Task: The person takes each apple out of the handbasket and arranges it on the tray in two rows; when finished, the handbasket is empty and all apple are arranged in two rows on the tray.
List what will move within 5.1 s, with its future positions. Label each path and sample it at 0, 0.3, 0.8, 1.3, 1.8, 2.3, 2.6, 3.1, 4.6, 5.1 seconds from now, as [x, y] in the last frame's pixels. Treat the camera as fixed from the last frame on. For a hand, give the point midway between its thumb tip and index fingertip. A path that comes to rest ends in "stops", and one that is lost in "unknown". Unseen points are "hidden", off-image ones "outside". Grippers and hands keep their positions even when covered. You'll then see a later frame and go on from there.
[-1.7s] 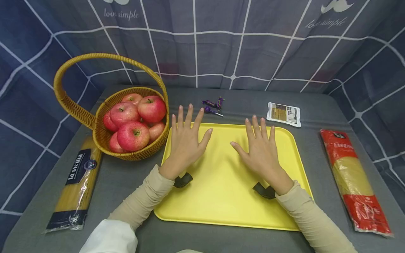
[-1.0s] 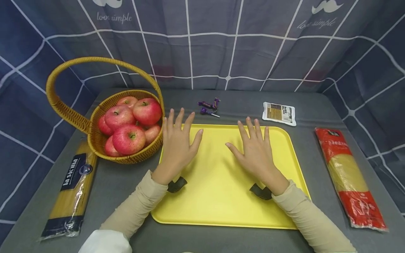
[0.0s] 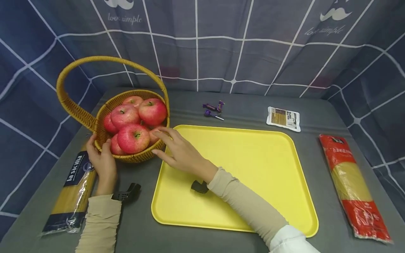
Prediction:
red apple: [134, 138] [132, 138] [131, 138] [160, 136] [184, 135] [182, 133] stops
red apple: [153, 112] [153, 112] [153, 112] [153, 112] [153, 112] [153, 112] [153, 112] [152, 111] [197, 123] [221, 133]
right hand: [151, 143] [133, 136] [123, 138] [152, 137] [177, 136] [175, 130] [160, 124] [144, 111] [197, 127] [221, 137]

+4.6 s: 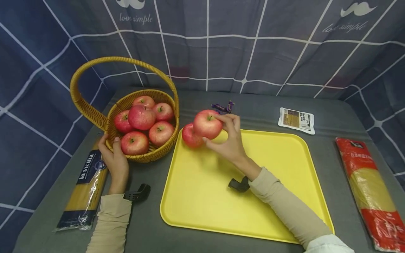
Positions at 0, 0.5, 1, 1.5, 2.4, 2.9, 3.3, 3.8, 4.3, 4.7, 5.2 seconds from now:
red apple: [208, 124] [231, 135] stops
red apple: [142, 117] [142, 117] [142, 117] [142, 117] [140, 117] [139, 116] [146, 120] [211, 135] [273, 136] [269, 140] [267, 142]
right hand: [207, 128] [232, 138] [229, 142] [211, 135] [137, 117] [133, 111] [140, 117] [204, 137] [267, 137] [265, 140] [264, 142]

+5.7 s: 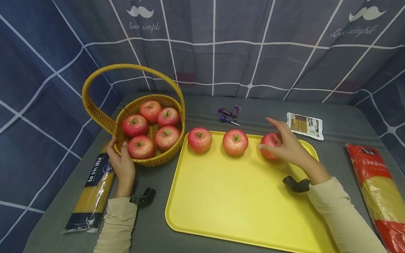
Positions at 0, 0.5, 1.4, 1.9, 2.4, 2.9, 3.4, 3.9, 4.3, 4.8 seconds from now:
red apple: [168, 138] [168, 138] [164, 138] [165, 131] [268, 123] [310, 152] stops
right hand: [263, 134] [201, 129] [153, 136] [158, 128] [258, 121] [306, 149] [305, 150] [256, 134] [176, 135] [133, 143]

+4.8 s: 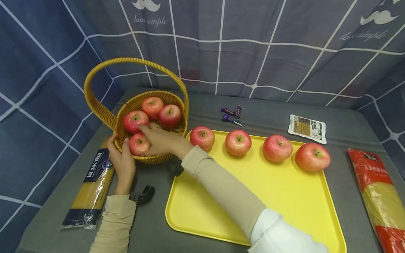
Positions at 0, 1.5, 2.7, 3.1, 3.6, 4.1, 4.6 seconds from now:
red apple: [141, 144] [192, 192] stops
red apple: [170, 116] [170, 116] [170, 116] [168, 118] [163, 123] [164, 119] [223, 162]
right hand: [135, 140] [186, 200] [152, 101] [154, 99] [153, 119] [158, 116] [218, 166]

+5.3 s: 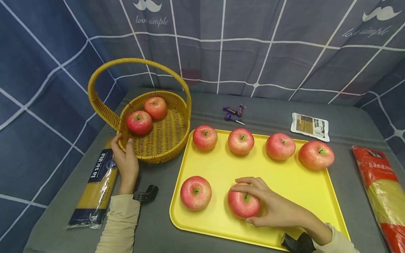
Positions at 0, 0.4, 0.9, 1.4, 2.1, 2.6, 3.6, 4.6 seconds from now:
red apple: [139, 123] [139, 123] [139, 123] [139, 123] [139, 123] [138, 123] [145, 145] [235, 147]
right hand: [240, 208] [241, 204] [231, 157] [166, 111] [139, 107] [137, 123] [129, 145] [224, 153]

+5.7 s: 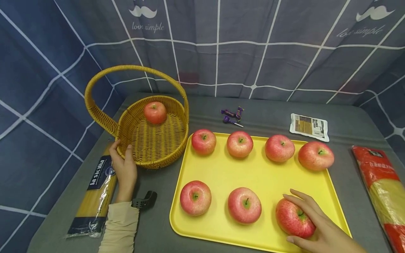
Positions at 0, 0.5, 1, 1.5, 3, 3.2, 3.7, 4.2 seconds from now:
red apple: [155, 112] [155, 112] [155, 112] [155, 112] [136, 132] [139, 147] [150, 148] [204, 132]
right hand: [286, 220] [300, 190] [242, 139] [167, 110] [136, 123] [132, 137] [137, 145] [198, 128]

